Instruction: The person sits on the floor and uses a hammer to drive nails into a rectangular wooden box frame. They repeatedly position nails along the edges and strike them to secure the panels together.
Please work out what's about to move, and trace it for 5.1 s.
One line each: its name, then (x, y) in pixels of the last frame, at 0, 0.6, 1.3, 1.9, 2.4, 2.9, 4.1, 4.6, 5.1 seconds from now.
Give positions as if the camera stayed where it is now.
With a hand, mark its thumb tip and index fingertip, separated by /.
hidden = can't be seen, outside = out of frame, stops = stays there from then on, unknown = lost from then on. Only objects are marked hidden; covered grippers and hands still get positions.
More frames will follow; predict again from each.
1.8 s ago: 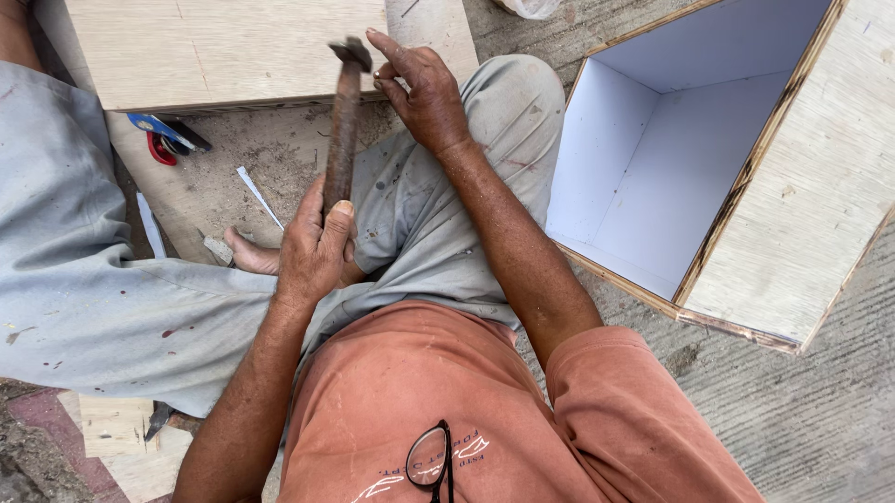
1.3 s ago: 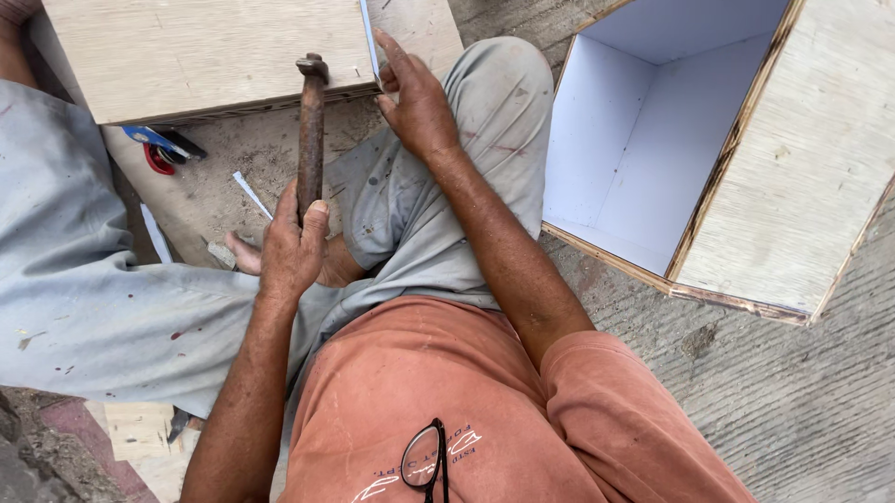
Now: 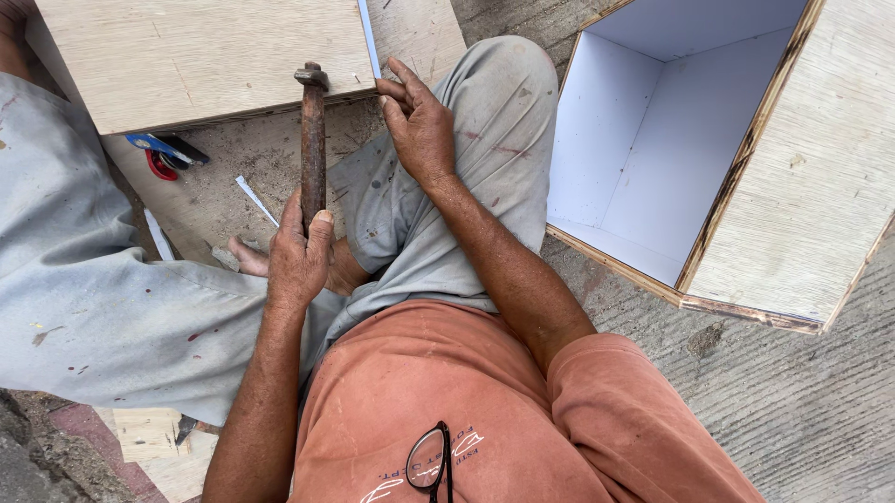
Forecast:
small hammer with wooden handle: (313, 151) (317, 147) (317, 148) (315, 148) (315, 142) (329, 126) (181, 161) (315, 141) (313, 147)
plywood box panel printed "100% VENEER": (210, 56) (210, 56) (208, 70) (209, 68) (214, 56) (192, 6) stops
left hand: (325, 213)/(307, 187) (329, 210)/(309, 182) (329, 213)/(309, 185) (328, 212)/(306, 181) (325, 205)/(307, 172) (327, 207)/(313, 165) (277, 256)/(246, 209) (321, 216)/(306, 170) (315, 212)/(311, 185)
right hand: (384, 102)/(394, 60) (371, 100)/(378, 43) (369, 86)/(362, 47) (366, 30)/(370, 28) (366, 34)/(364, 40) (367, 34)/(363, 43) stops

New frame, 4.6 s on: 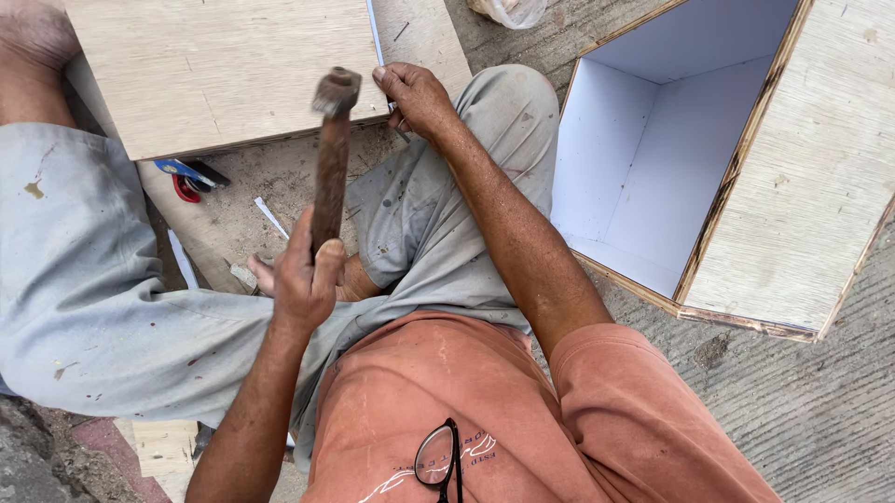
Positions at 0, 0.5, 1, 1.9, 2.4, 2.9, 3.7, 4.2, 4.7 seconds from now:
small hammer with wooden handle: (330, 170) (328, 176) (344, 182) (340, 196) (339, 240) (297, 261) stops
small metal nail: hidden hidden hidden hidden hidden hidden hidden (290, 183) (208, 156)
left hand: (335, 239)/(321, 196) (330, 235)/(326, 210) (343, 233)/(333, 219) (329, 251)/(322, 240) (343, 300)/(335, 291) (311, 318)/(279, 282) (303, 178)/(306, 176) (278, 192)/(277, 190) (173, 183)/(183, 178)
right hand: (373, 67)/(372, 84) (374, 66)/(372, 83) (373, 69)/(377, 94) (372, 66)/(374, 83) (369, 103)/(360, 37) (377, 112)/(359, 60) (374, 98)/(369, 44) (299, 179)/(292, 172) (214, 154)/(211, 147)

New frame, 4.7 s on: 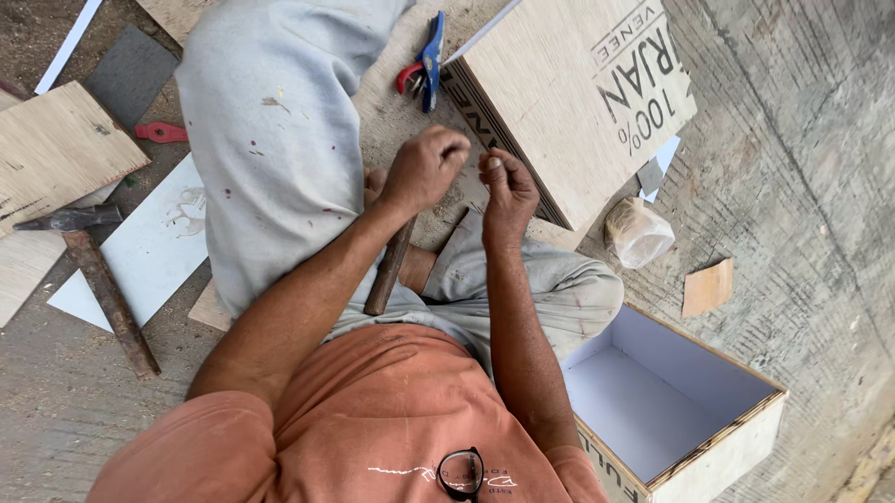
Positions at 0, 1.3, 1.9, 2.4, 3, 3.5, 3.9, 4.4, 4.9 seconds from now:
small hammer with wooden handle: (394, 249) (394, 249) (394, 249) (394, 249) (394, 249) (419, 199) (432, 118) (455, 104) (437, 104)
small metal nail: (485, 154) hidden (487, 68) (486, 66) (481, 67) stops
left hand: (466, 144)/(467, 146) (467, 60)/(466, 32) (478, 54)/(476, 34) (479, 53)/(479, 31) (444, 164)/(450, 119) (410, 227)/(425, 161) (425, 173)/(423, 168) (442, 168)/(438, 134) (425, 158)/(424, 139)
right hand: (494, 162)/(492, 153) (497, 69)/(501, 55) (493, 71)/(496, 58) (489, 69)/(493, 59) (484, 70)/(489, 58) (472, 76)/(502, 38) (470, 71)/(511, 29) (467, 76)/(510, 34) (512, 78)/(549, 33)

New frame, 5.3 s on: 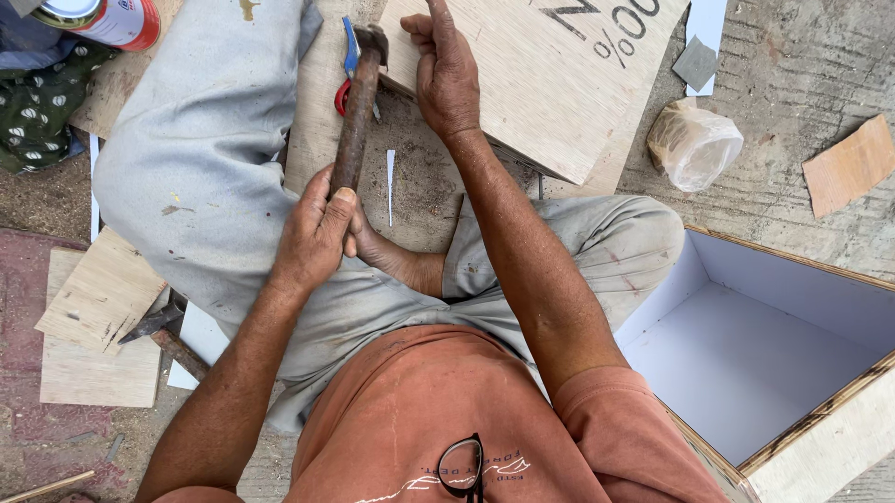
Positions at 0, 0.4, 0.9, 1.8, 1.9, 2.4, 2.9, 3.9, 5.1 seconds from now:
small hammer with wooden handle: (355, 129) (356, 115) (328, 106) (288, 99) (151, 195) (179, 315) (366, 151) (391, 230) (392, 222)
left hand: (349, 185)/(358, 167) (349, 185)/(347, 161) (333, 211)/(334, 160) (305, 209)/(314, 198) (288, 287)/(301, 271) (323, 259)/(317, 224) (361, 195)/(353, 192) (393, 263)/(391, 272) (407, 258)/(403, 260)
right hand: (432, 41)/outside (434, 52)/outside (395, 89)/(389, 9) (410, 86)/outside (407, 89)/(404, 3) (414, 88)/(405, 4) (403, 89)/(405, 3) (485, 207)/(483, 202) (490, 208)/(489, 206)

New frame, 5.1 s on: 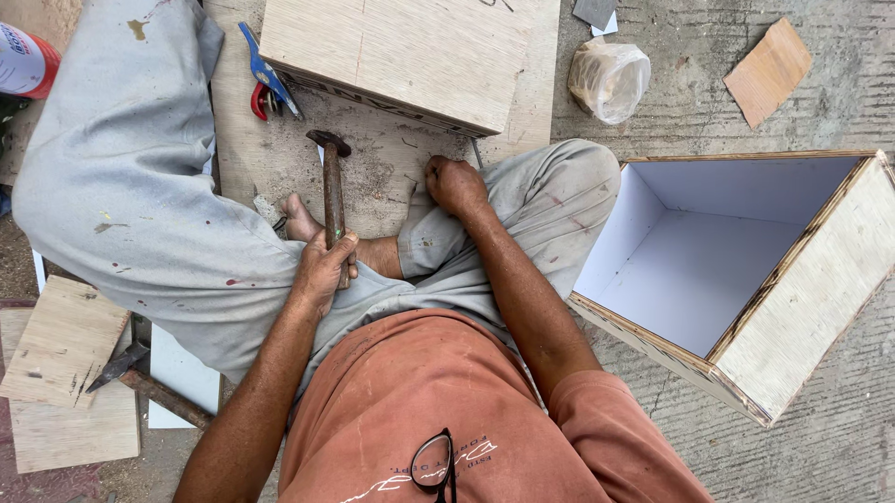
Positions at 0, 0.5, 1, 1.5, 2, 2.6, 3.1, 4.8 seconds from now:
small hammer with wooden handle: (334, 204) (331, 203) (364, 198) stops
plywood box panel printed "100% VENEER": (399, 49) (399, 49) (399, 49) outside outside outside outside (418, 35)
left hand: (353, 233)/(352, 238) (352, 236)/(349, 238) (304, 141)/(288, 125) outside outside outside outside (391, 97)/(382, 93)
right hand: (430, 174)/(430, 174) (415, 169)/(407, 153) (536, 54)/(540, 40) outside outside outside outside outside

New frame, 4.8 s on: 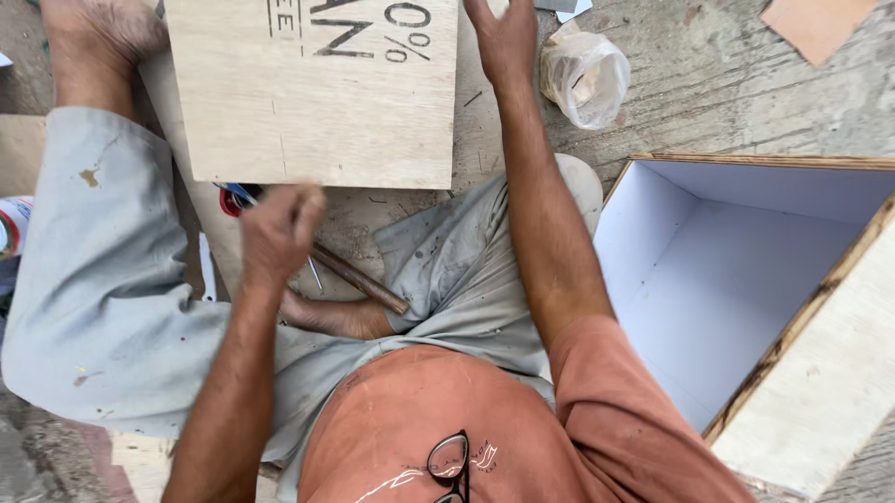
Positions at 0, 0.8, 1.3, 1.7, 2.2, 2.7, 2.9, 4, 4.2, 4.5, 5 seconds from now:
small hammer with wooden handle: (343, 271) (284, 275) (302, 264) (283, 272) (293, 270) (295, 268) (295, 268) (253, 245) (222, 253) (213, 249) (200, 249)
small metal nail: hidden hidden hidden (347, 208) (266, 162) (262, 164) (259, 166) (272, 168) (267, 175) stops
left hand: (318, 188)/(315, 181) (303, 286)/(295, 263) (332, 276)/(313, 250) (300, 289)/(277, 258) (313, 285)/(284, 255) (319, 282)/(287, 253) (319, 284)/(288, 254) (283, 314)/(263, 278) (255, 320)/(233, 284) (242, 317)/(233, 277) (228, 333)/(220, 287)
right hand: outside (409, 208)/(408, 201) (386, 208)/(386, 196) (352, 204)/(349, 205) (271, 157)/(271, 159) (266, 156)/(263, 157) (264, 159)/(260, 159) (278, 160)/(246, 136) (277, 161)/(243, 135) (277, 159)/(242, 131) (298, 138)/(251, 105)

